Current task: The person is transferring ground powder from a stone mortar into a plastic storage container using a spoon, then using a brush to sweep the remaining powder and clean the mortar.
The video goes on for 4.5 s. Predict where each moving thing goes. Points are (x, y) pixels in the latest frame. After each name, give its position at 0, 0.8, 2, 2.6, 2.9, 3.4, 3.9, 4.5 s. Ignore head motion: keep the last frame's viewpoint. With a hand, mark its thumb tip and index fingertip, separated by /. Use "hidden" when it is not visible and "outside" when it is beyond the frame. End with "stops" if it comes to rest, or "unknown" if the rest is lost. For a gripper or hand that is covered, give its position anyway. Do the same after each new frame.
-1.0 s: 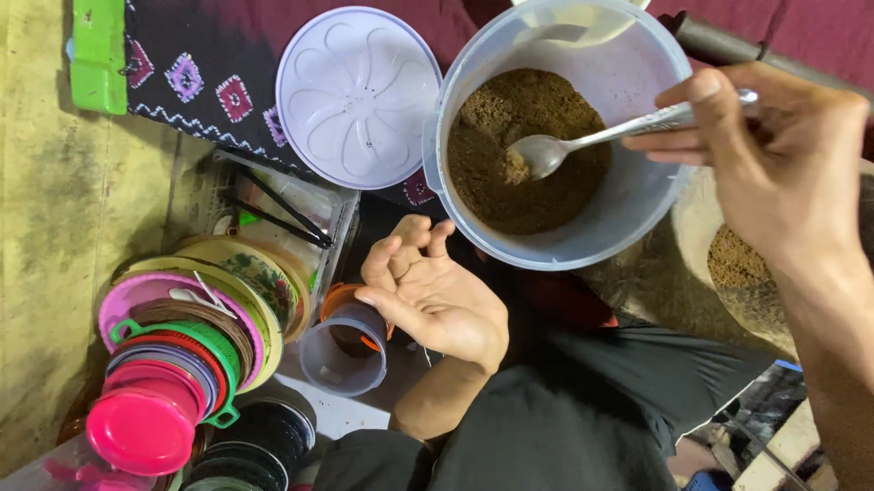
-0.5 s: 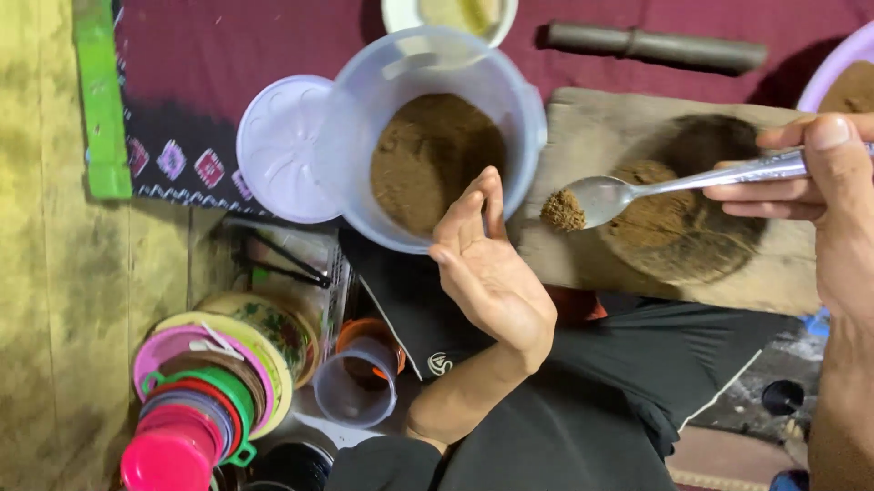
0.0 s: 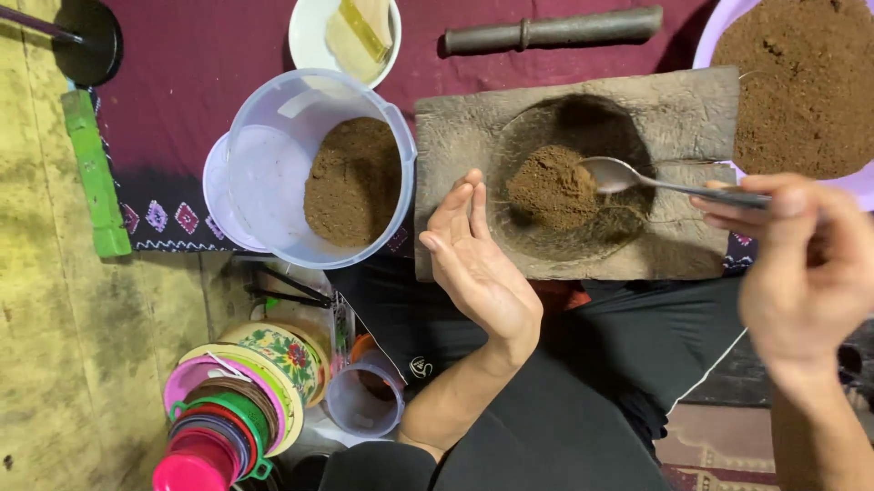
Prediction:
metal spoon: (679, 188) (623, 180) (602, 217) (586, 216) (574, 218) (623, 215) (639, 208) (639, 208)
left hand: (422, 241)/(463, 187) (348, 305)/(376, 312) (432, 238)/(460, 245) (431, 243)/(458, 249) (436, 245)/(461, 253) (442, 252)/(467, 255) (242, 366)/(277, 348) (264, 267)/(259, 269)
right hand: (773, 194)/(760, 186) (739, 191)/(712, 182) (630, 233)/(631, 221) (603, 234)/(606, 229) (592, 243)/(595, 227) (651, 204)/(655, 215) (459, 323)/(453, 323) (326, 270)/(326, 281)

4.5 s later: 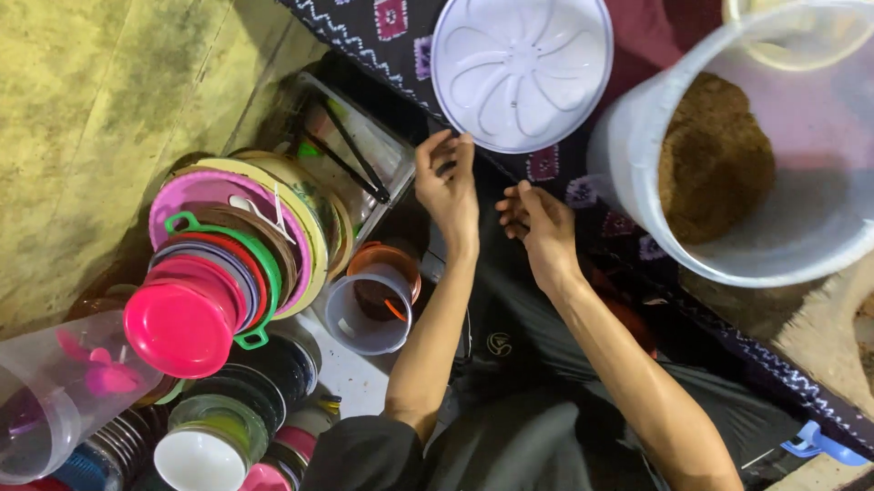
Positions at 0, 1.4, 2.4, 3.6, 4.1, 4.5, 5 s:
lavender plastic lid with flower pattern: (522, 63) (462, 246) (632, 252) (763, 122) (730, 122) (701, 102) (599, 42)
translucent plastic storage container: (758, 147) (758, 147) (758, 147) hidden (723, 130) (696, 110) (599, 47)
left hand: (471, 137)/(452, 134) (373, 236)/(368, 236) (435, 319)/(457, 190) (653, 120)/(627, 44) (615, 129)/(593, 48) (575, 120)/(554, 32) (490, 83)/outside
right hand: (523, 186)/(507, 196) (588, 170)/(518, 159) (709, 337)/(830, 225) (816, 184)/outside (872, 138)/outside (856, 108)/outside (744, 32)/outside

